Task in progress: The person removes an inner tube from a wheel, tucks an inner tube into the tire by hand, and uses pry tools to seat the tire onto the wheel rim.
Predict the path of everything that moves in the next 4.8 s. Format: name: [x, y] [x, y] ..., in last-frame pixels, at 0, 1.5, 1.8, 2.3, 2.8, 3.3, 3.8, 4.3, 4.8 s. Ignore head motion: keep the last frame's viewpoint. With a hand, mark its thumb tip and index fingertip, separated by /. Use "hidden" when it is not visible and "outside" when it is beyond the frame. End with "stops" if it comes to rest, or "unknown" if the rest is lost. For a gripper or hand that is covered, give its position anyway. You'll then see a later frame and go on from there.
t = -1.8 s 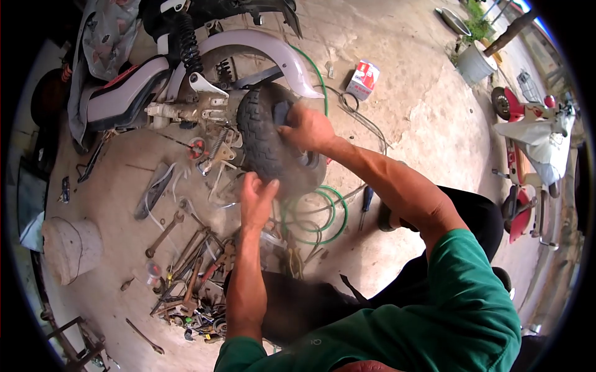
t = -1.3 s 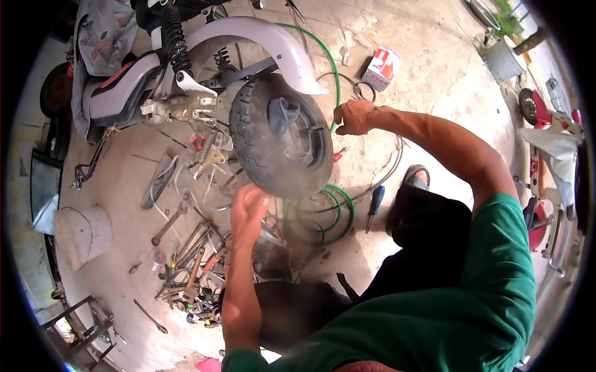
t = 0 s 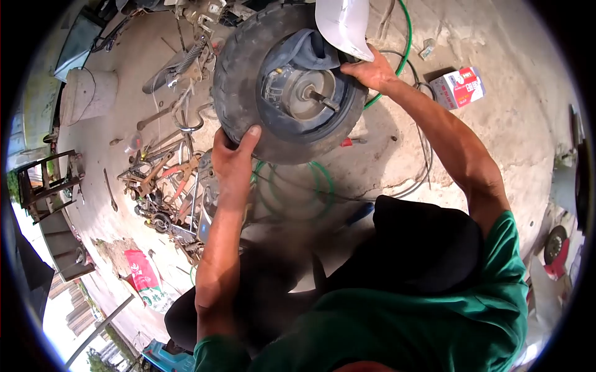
scooter wheel with black tire: [292, 86] [294, 93] [294, 92] [290, 93] [290, 90] [292, 91] [293, 91] [299, 90] [304, 91]
dark rubber inner tube: [303, 50] [303, 58] [302, 56] [307, 62] [298, 53] [297, 55] [301, 57] [313, 61] [321, 62]
left hand: [255, 126]/[244, 119] [340, 60]/[340, 61] [330, 53]/[346, 47] [346, 48]/[351, 50] [343, 63]/[347, 66] [340, 61]/[338, 53] [335, 49]/[344, 50] [297, 61]/[298, 43] [302, 49]/[285, 35]
right hand: [340, 67]/[357, 51] [348, 63]/[359, 33] [348, 63]/[359, 33] [347, 59]/[360, 32] [347, 59]/[362, 33] [347, 62]/[361, 32] [349, 64]/[362, 35] [348, 68]/[360, 34] [351, 69]/[362, 38]

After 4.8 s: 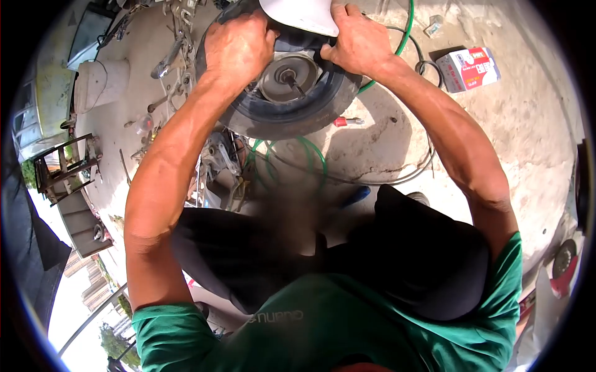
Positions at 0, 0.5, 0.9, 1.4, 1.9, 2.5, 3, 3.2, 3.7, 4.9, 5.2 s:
scooter wheel with black tire: [280, 71] [280, 70] [281, 71] [280, 72] [277, 73] [275, 75] [279, 76] [280, 76] [277, 77] [268, 71] [268, 69]
dark rubber inner tube: [296, 41] [298, 41] [300, 42] [301, 42] hidden hidden hidden hidden [296, 43] [268, 42] [290, 45]
left hand: [273, 30]/[256, 19] [271, 28]/outside [290, 18]/outside [291, 15]/outside [285, 17]/[285, 4] [279, 18]/[288, 5] [279, 17]/[293, 3] [281, 18]/[296, 6] [275, 21]/[279, 10] [275, 60]/[266, 56] [258, 50]/[256, 43]
right hand: [330, 45]/[343, 13] [329, 45]/[341, 14] [329, 45]/[340, 14] [328, 47]/[343, 15] [269, 69]/[255, 55] [251, 82]/[241, 54] [267, 69]/[260, 38] [274, 79]/[263, 46] [269, 82]/[252, 50] [309, 38]/[315, 9] [318, 40]/[327, 11]

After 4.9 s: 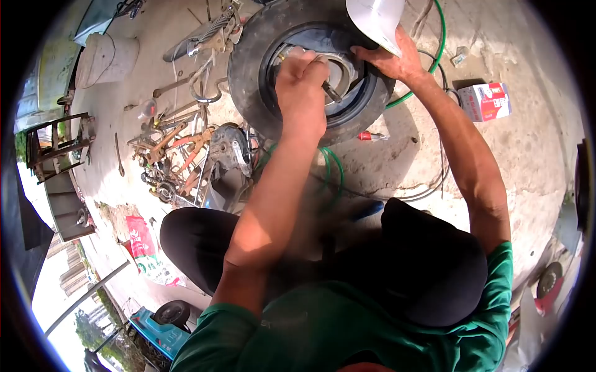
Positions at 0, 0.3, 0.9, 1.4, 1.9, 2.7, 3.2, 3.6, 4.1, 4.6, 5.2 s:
scooter wheel with black tire: [312, 73] [314, 70] [316, 72] [316, 70] [314, 70] [309, 72] [313, 73] [327, 72] [330, 69] [342, 69] [340, 71]
dark rubber inner tube: [324, 43] [347, 52] hidden hidden hidden hidden hidden hidden hidden hidden hidden
left hand: [329, 64]/[318, 57] [315, 49]/[311, 41] [305, 37]/[322, 35] [334, 20]/[349, 11] [368, 42]/[359, 26] [388, 105]/[363, 75] [387, 99]/[366, 75] [387, 109]/[370, 79] [387, 110]/[376, 75] [406, 109]/[394, 82] [399, 103]/[390, 86]
right hand: [356, 49]/[367, 21] [366, 53]/[379, 26] [365, 57]/[380, 27] [365, 58]/[381, 25] [362, 56]/[375, 28] [383, 66]/[395, 37] [381, 91]/[360, 73] [382, 76]/[374, 64] [383, 78]/[372, 68] [385, 78]/[386, 70] [385, 85]/[379, 76]

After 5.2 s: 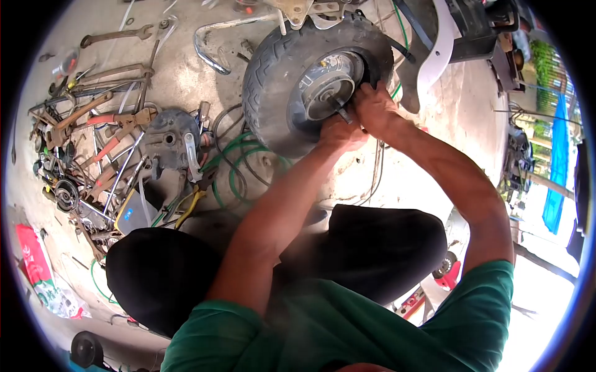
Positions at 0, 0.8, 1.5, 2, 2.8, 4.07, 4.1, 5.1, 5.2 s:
left hand: [360, 130]/[355, 113] [346, 154]/[330, 133] [292, 146]/[311, 124] [294, 145]/[298, 133] [289, 161]/[309, 130] [293, 159]/[307, 132] [293, 158]/[307, 131] [289, 155]/[300, 131] [283, 155]/[291, 132]
right hand: [369, 117]/[361, 107] [356, 136]/[355, 125] [346, 150]/[345, 148] [345, 149]/[338, 144] [337, 152]/[333, 149] [319, 164]/[320, 151] [320, 165]/[320, 152] [318, 167]/[312, 151] [319, 166]/[312, 149]

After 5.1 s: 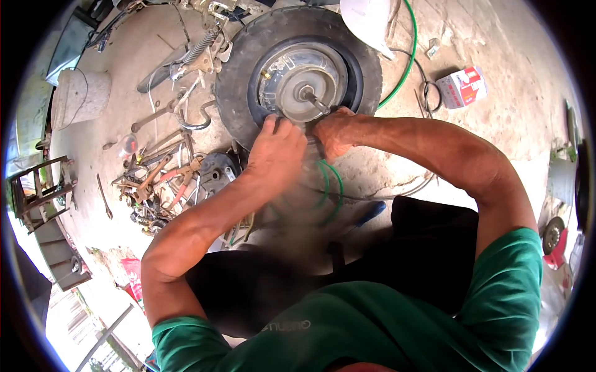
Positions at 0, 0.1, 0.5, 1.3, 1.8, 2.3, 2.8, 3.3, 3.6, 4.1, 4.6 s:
scooter wheel with black tire: [299, 83] [299, 83] [300, 85] [294, 84] [294, 85] [285, 87] [272, 93] [280, 91] [276, 95] [278, 92] [287, 89]
left hand: [297, 161]/[298, 136] [293, 162]/[292, 140] [299, 163]/[289, 144] [278, 140]/[276, 132] [283, 146]/[280, 143] [282, 150]/[278, 143] [231, 147]/[232, 139] [222, 152]/[220, 146] [225, 156]/[223, 150] [238, 153]/[234, 151] [249, 127]/[240, 112]
right hand: [334, 162]/[330, 147] [335, 161]/[330, 145] [335, 161]/[332, 148] [314, 170]/[299, 139] [312, 171]/[300, 141] [289, 168]/[280, 154] [256, 142]/[251, 136] [254, 138]/[252, 131] [251, 142]/[246, 128] [252, 150]/[246, 132] [343, 78]/[366, 77]

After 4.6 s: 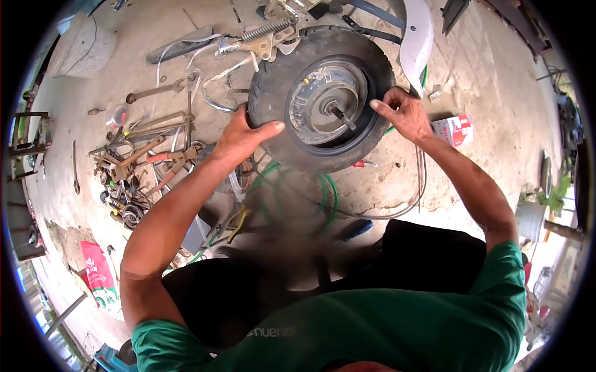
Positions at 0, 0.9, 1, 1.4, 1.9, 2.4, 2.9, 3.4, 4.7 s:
blue-handled screwdriver: [357, 231] [357, 231] [357, 231] [357, 231] [357, 231] [357, 231] [347, 234] [362, 155] [355, 211]
left hand: [283, 124]/[267, 108] [273, 116]/[263, 98] [277, 118]/[266, 100] [272, 118]/[264, 98] [273, 124]/[260, 103] [267, 126]/[255, 111] [269, 115]/[259, 102] [276, 110]/[260, 92] [263, 112]/[256, 96]
right hand: [372, 103]/[388, 107] [378, 60]/[366, 63] [379, 58]/[366, 60] [382, 68]/[371, 56] [385, 59]/[373, 60] [404, 154]/[402, 147] [359, 237]/[352, 232] [374, 160]/[364, 158] [366, 169]/[365, 158]

